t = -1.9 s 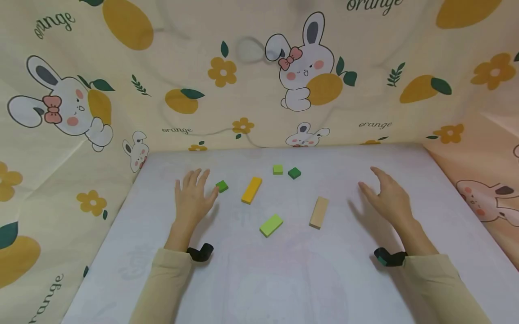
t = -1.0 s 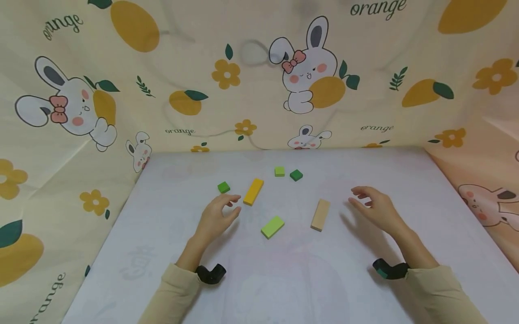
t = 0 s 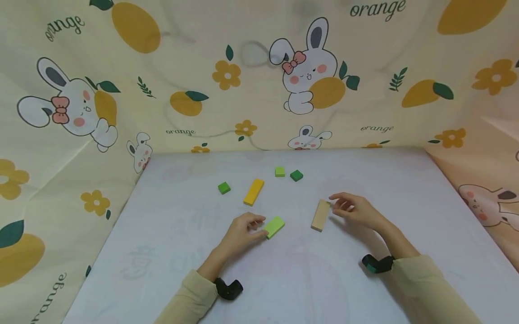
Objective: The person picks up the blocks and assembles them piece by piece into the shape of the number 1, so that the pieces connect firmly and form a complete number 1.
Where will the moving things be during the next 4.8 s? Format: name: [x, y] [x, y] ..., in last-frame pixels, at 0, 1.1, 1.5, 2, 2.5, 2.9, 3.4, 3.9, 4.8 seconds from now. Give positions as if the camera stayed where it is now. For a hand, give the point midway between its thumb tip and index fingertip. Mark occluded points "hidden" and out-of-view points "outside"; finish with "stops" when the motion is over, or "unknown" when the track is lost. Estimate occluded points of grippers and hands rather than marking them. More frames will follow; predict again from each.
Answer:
long natural wood block: [321, 215] [321, 215] [321, 215] [321, 215] [321, 214] [320, 212] [318, 215] [318, 221] [310, 237]
right hand: [337, 206] [328, 204] [328, 206] [328, 206] [331, 207] [332, 206] [333, 212] [334, 220] [325, 238]

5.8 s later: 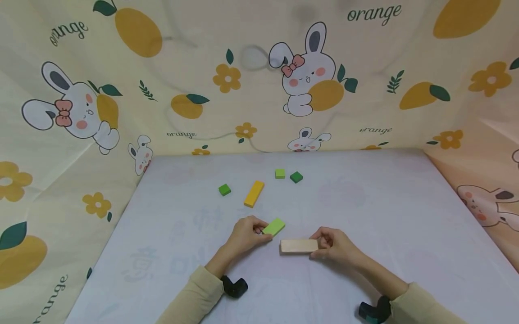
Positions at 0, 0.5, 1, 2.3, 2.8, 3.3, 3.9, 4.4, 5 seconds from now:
long natural wood block: [299, 247] [293, 250] [287, 253] stops
right hand: [316, 249] [310, 253] [303, 255] stops

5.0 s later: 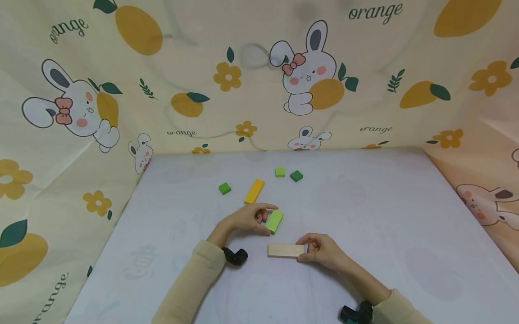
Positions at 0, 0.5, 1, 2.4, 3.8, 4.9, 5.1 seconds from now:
light green rectangular block: [275, 221] [276, 222] [279, 222] [284, 230] stops
left hand: [279, 221] [280, 222] [283, 223] [289, 230] stops

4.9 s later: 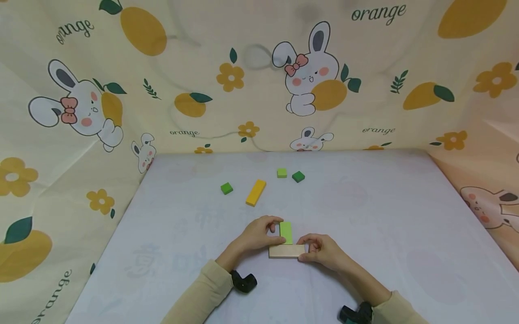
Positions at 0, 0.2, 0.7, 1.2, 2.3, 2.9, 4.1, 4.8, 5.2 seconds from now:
left hand: [289, 230] [288, 229] [280, 218] [269, 207] [260, 194] [260, 191] [261, 192] stops

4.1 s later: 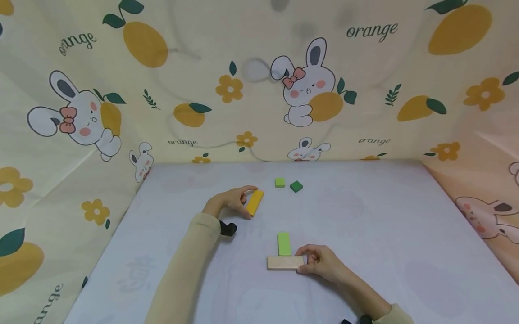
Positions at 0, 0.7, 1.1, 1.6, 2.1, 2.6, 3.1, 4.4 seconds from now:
long yellow block: [255, 202] [256, 204] [257, 204] [258, 203] [260, 205] [263, 206] [268, 207] [275, 213]
left hand: [259, 202] [260, 204] [261, 205] [263, 205] [265, 206] [268, 207] [272, 208] [279, 213]

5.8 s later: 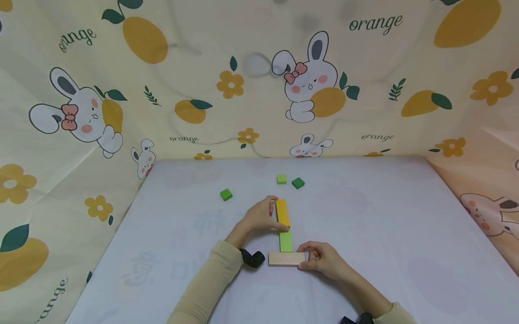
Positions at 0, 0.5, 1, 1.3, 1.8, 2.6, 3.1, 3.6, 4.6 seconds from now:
left hand: [287, 213] [288, 214] [288, 214] [288, 214] [288, 214] [287, 214] [286, 213] [285, 213] [287, 240]

